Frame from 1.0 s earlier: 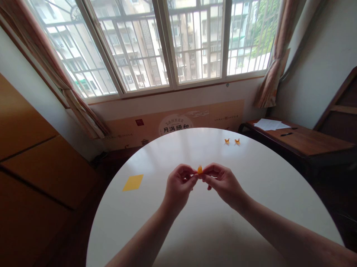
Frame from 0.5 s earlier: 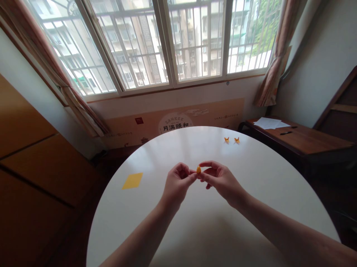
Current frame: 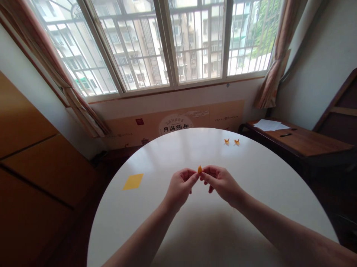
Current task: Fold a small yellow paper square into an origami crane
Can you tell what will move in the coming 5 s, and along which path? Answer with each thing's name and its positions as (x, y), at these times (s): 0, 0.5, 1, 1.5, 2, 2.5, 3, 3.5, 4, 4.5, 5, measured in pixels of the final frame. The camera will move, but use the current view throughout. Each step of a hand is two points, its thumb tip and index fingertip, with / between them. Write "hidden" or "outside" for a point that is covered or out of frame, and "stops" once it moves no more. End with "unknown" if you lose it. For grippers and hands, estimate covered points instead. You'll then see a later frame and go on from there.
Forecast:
left hand: (201, 173)/(200, 177) (199, 173)/(199, 177) (202, 174)/(202, 177) (198, 173)/(199, 175) (196, 176)/(203, 176) (194, 178)/(195, 177) (196, 175)/(192, 177) (198, 175)/(193, 176) (200, 175)/(191, 177) (199, 174)/(201, 171) (199, 175)/(200, 174)
right hand: (199, 174)/(199, 178) (199, 173)/(198, 177) (200, 174)/(201, 177) (199, 176)/(195, 175) (199, 175)/(195, 174) (197, 177)/(195, 177) (199, 177)/(198, 178) (200, 173)/(206, 175) stops

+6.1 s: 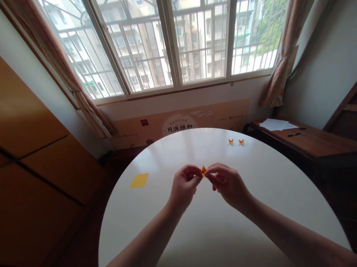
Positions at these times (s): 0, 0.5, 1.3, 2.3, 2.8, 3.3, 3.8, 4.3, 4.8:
left hand: (206, 174)/(201, 174) (207, 173)/(200, 174) (206, 172)/(199, 175) (208, 175)/(201, 174) (208, 174)/(200, 174) (206, 172)/(200, 173) (204, 173)/(199, 172) (205, 174)/(200, 173) (207, 174)/(207, 178)

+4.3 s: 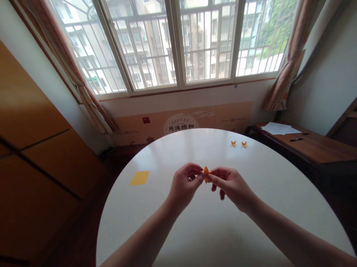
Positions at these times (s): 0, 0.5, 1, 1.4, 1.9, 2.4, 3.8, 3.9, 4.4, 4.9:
left hand: (208, 174)/(203, 173) (211, 175)/(210, 179) (207, 175)/(206, 179) (207, 173)/(205, 176) (208, 177)/(211, 177) (209, 175)/(203, 173) (206, 177)/(207, 181) (206, 177)/(207, 181) (207, 178)/(208, 182) (207, 174)/(203, 175)
right hand: (206, 176)/(206, 179) (207, 175)/(206, 179) (206, 175)/(204, 179) (207, 174)/(205, 176) (206, 177)/(210, 177) (206, 177)/(214, 177) (209, 176)/(213, 175) (208, 175)/(213, 175) (207, 174)/(207, 178) (207, 176)/(208, 178)

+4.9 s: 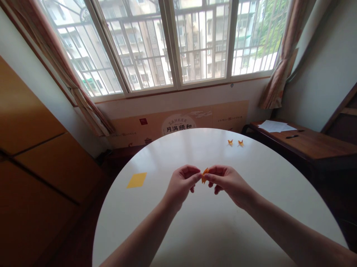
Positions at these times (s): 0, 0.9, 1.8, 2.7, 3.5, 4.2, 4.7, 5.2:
partly folded yellow paper crane: (205, 176) (206, 171) (208, 170) (207, 172) (204, 173) (203, 173) (206, 174) (201, 173)
left hand: (203, 174)/(200, 175) (205, 177)/(204, 179) (204, 175)/(203, 179) (208, 177)/(205, 180) (206, 174)/(205, 178) (203, 172)/(204, 176) (206, 174)/(207, 177) (201, 173)/(201, 176)
right hand: (203, 175)/(204, 178) (205, 171)/(206, 174) (208, 168)/(210, 172) (204, 174)/(206, 176) (205, 173)/(202, 174) (203, 176)/(201, 176) (207, 177)/(205, 179) (205, 173)/(202, 177)

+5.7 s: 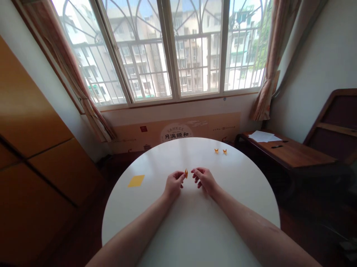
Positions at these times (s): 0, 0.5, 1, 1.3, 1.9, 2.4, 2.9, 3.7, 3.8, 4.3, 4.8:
partly folded yellow paper crane: (186, 174) (187, 174) (187, 174) (185, 175) (187, 176) (188, 175) (188, 176) (188, 180) stops
left hand: (188, 173)/(187, 176) (189, 173)/(188, 176) (189, 174)/(188, 176) (188, 175)/(186, 177) (188, 176)/(188, 178) (188, 176)/(189, 179) (184, 175)/(184, 176) (186, 179)/(186, 181) stops
right hand: (192, 169)/(191, 173) (190, 171)/(189, 171) (187, 175)/(188, 175) (186, 177)/(186, 177) (187, 177)/(187, 178) (187, 177)/(188, 179) (187, 176)/(188, 178) (188, 183)/(188, 184) (188, 184)/(188, 184) (189, 183)/(188, 184) (186, 182)/(186, 185)

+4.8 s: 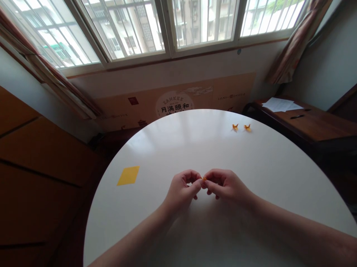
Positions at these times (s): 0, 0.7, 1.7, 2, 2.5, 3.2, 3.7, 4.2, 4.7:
partly folded yellow paper crane: (204, 181) (206, 181) (206, 192) (206, 197) (208, 196) (211, 192) (210, 197) (208, 184) (206, 185)
left hand: (205, 181)/(203, 184) (207, 180)/(205, 182) (206, 196)/(204, 195) (201, 202)/(204, 203) (196, 198)/(197, 199) (205, 190)/(207, 191) (204, 192)/(210, 193) (206, 186)/(207, 187) (207, 187)/(206, 190)
right hand: (203, 184)/(202, 187) (205, 184)/(206, 188) (208, 197)/(209, 202) (211, 202)/(209, 207) (215, 199)/(214, 205) (208, 187)/(206, 193) (210, 199)/(210, 200) (206, 191)/(209, 191) (205, 191)/(206, 193)

